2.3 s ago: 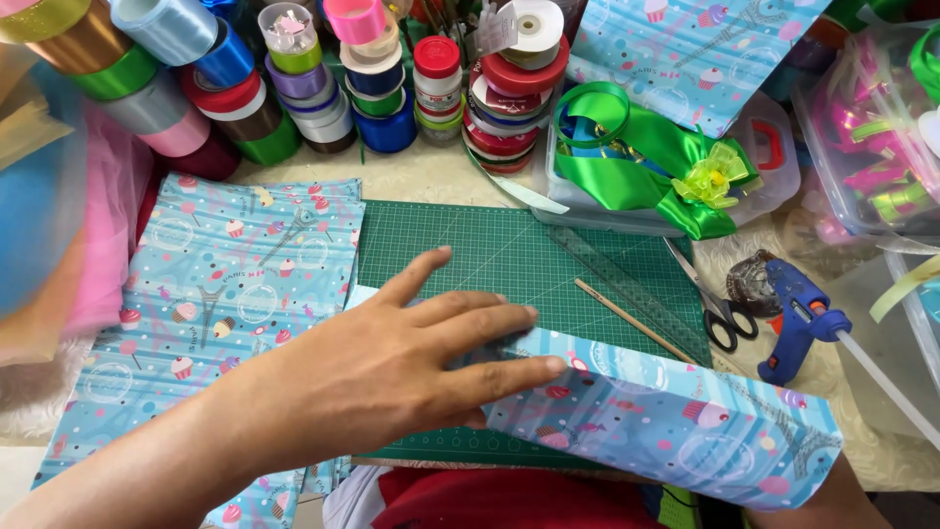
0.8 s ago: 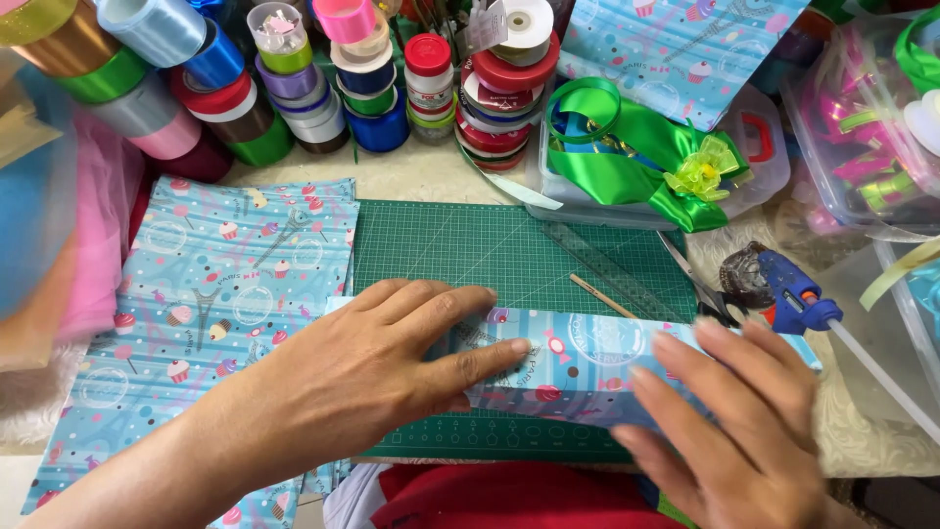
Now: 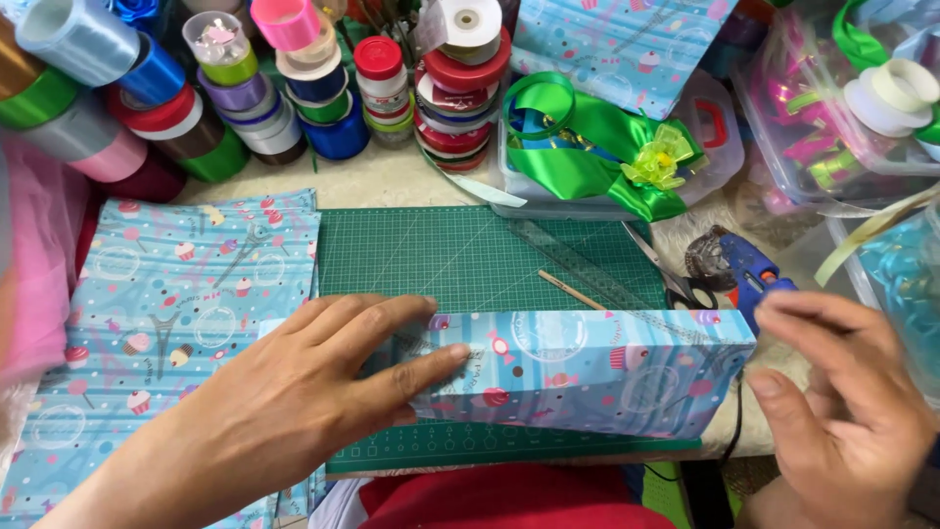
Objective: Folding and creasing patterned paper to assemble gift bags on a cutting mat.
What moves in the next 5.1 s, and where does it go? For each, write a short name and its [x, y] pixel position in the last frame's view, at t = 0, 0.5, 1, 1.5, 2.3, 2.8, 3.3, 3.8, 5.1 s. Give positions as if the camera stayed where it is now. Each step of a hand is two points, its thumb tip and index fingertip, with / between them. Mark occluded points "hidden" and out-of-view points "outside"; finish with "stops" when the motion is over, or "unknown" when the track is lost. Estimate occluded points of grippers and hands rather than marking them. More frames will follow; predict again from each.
blue cupcake-patterned paper gift bag: [521, 367] [516, 346] [478, 307] [454, 274] [456, 280] [451, 277] [463, 273] [462, 302] [426, 261]
left hand: [408, 416]/[464, 348] [401, 415]/[455, 341] [378, 366]/[440, 319] [401, 337]/[432, 328] [494, 361]/[497, 326] [508, 349]/[512, 322] [521, 346]/[528, 324] [543, 385]/[550, 356] [552, 301]/[567, 264]
right hand: [741, 374]/[771, 316] [776, 338]/[792, 277] [683, 328]/[696, 282] [620, 344]/[637, 297] [576, 384]/[599, 334] [572, 367]/[603, 321] [558, 370]/[623, 299] [557, 361]/[646, 304] [587, 342]/[650, 257]

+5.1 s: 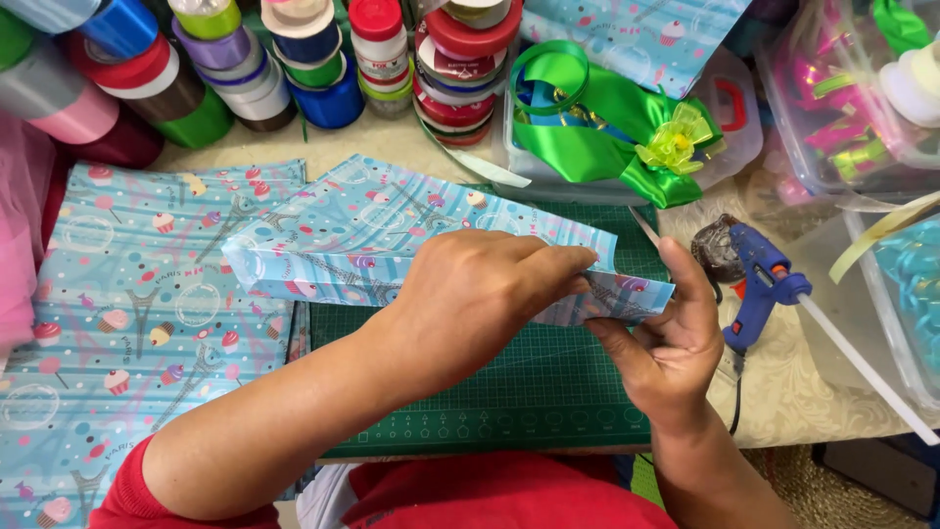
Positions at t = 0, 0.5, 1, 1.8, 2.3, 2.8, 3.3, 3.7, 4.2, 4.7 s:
blue cupcake-patterned paper gift bag: [426, 242] [431, 236] [426, 237] [478, 237] [487, 278] [491, 359] [535, 360] [507, 346] [506, 339] [530, 335]
left hand: [564, 293]/[582, 254] [579, 286]/[600, 244] [580, 295]/[598, 260] [580, 326]/[620, 290] [376, 299]/[386, 267] [379, 384]/[392, 325] [501, 373]/[497, 350] [401, 339]/[423, 302] [295, 326]/[340, 274] [359, 400]/[319, 344]
right hand: [595, 333]/[668, 246] [602, 331]/[705, 233] [604, 338]/[626, 305] [633, 320]/[654, 301] [656, 324]/[672, 313] [694, 374]/[710, 351] [691, 399]/[717, 373] [710, 376]/[730, 356] [728, 352]/[747, 338] [745, 341]/[764, 332]

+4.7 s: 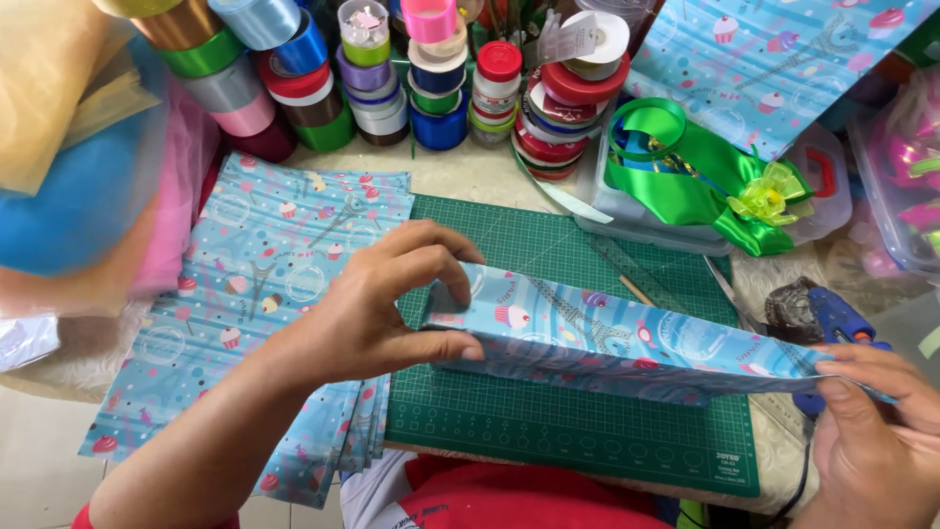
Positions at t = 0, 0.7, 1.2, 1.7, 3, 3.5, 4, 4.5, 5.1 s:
blue cupcake-patterned paper gift bag: [617, 341] [623, 343] [634, 344] [633, 350] [605, 305] [693, 356] [522, 350] [524, 347] [435, 258]
left hand: [479, 360]/[453, 308] [482, 323]/[455, 317] [478, 310]/[491, 261] [588, 348]/[582, 307] [561, 275]/[558, 251] [523, 224]/[557, 216] [445, 310]/[449, 294] [411, 283]/[439, 276] [393, 174]/[413, 162]
right hand: [823, 387]/[845, 379] [837, 386]/[865, 373] [838, 374]/[888, 356] [823, 372]/[888, 356] [848, 347]/[860, 326] [841, 420]/[878, 346] [624, 513]/[595, 500] [614, 260]/[631, 237] [550, 320]/[535, 297]

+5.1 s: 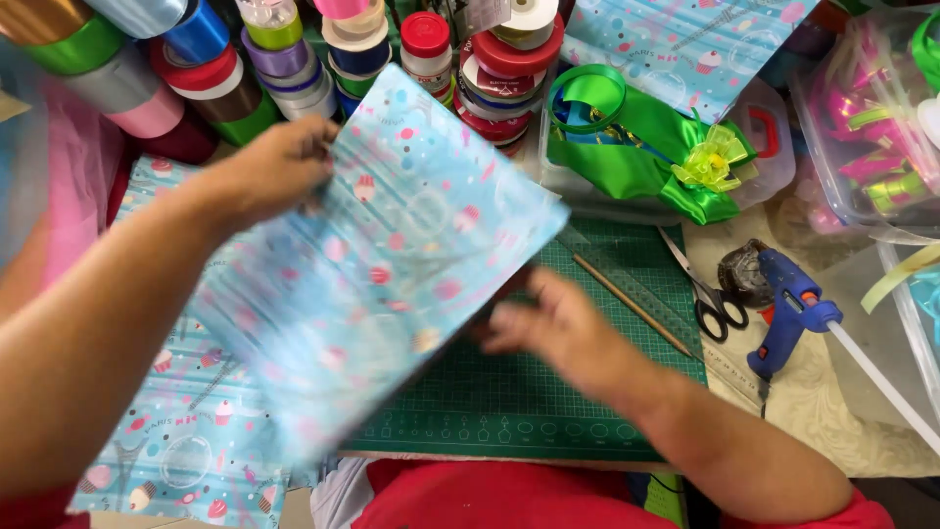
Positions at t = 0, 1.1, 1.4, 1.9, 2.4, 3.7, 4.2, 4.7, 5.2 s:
blue cupcake-patterned paper gift bag: [374, 257] [435, 267] [437, 262] [436, 262] [436, 262] [442, 258] [440, 264] [434, 264] [439, 258]
left hand: [325, 168]/[347, 153] [396, 420]/[355, 372] [378, 411]/[371, 393] [385, 409]/[374, 386] [386, 411]/[371, 382] [362, 375]/[368, 367] [348, 405]/[359, 382] [376, 411]/[362, 394] [382, 387]/[369, 385]
right hand: [498, 315]/[484, 290] [578, 360]/[565, 317] [551, 373]/[542, 345] [538, 366]/[530, 344] [539, 364]/[528, 346] [557, 363]/[544, 336] [553, 367]/[544, 345] [547, 362]/[541, 347] [537, 347]/[539, 347]

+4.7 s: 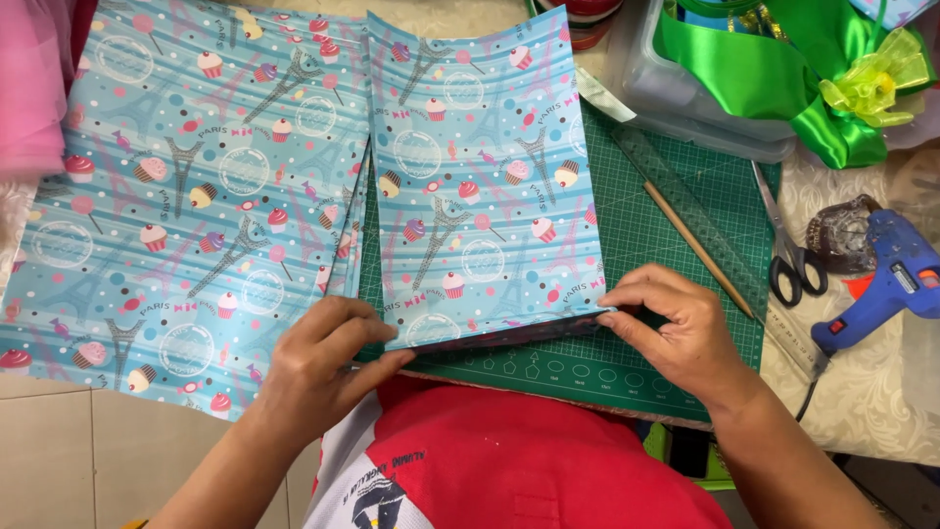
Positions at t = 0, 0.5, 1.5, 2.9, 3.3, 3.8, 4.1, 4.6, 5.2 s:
blue cupcake-patterned paper gift bag: [485, 188] [491, 181] [515, 183] [519, 190] [522, 190] [524, 194] [524, 194] [516, 208] [516, 202]
left hand: [404, 354]/[390, 335] [413, 328]/[397, 323] [426, 328]/[432, 323] [427, 339]/[439, 315] [437, 353]/[448, 333] [438, 341]/[449, 337] [435, 353]/[438, 328] [435, 303]/[414, 251] [442, 339]/[449, 295]
right hand: [604, 323]/[600, 305] [597, 305]/[598, 305] [496, 368]/[470, 330] [451, 342]/[444, 333] [446, 347]/[446, 348] [439, 348]/[446, 357] [442, 349]/[451, 351] [441, 375]/[426, 356] [505, 392]/[472, 341]

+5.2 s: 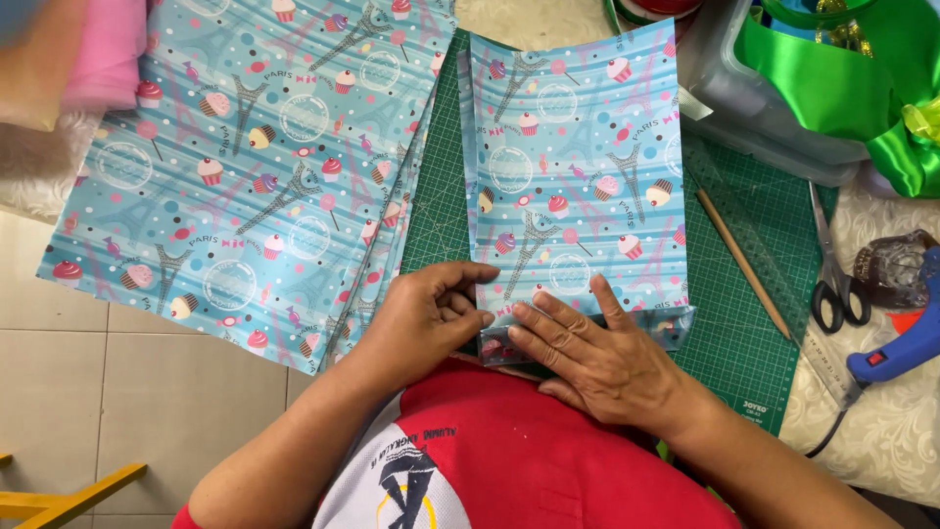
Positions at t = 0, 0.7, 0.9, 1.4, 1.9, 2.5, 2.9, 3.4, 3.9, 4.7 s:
blue cupcake-patterned paper gift bag: [576, 191] [577, 189] [580, 188] [583, 188] [575, 191] [576, 191] [580, 192] [582, 192] [579, 197] [565, 165]
left hand: [484, 320]/[495, 278] [492, 347]/[476, 326] [499, 354]/[490, 327] [491, 345]/[470, 290] [493, 343]/[465, 291] [500, 349]/[463, 289] [494, 338]/[468, 287] [482, 321]/[467, 277] [480, 323]/[479, 279] [454, 186]/[477, 147]
right hand: [537, 382]/[512, 327] [536, 385]/[513, 316] [538, 349]/[524, 304] [543, 359]/[533, 344] [541, 358]/[530, 352] [539, 357]/[530, 354] [538, 353]/[530, 348] [526, 363]/[516, 361] [529, 374]/[497, 349] [554, 328]/[523, 305]

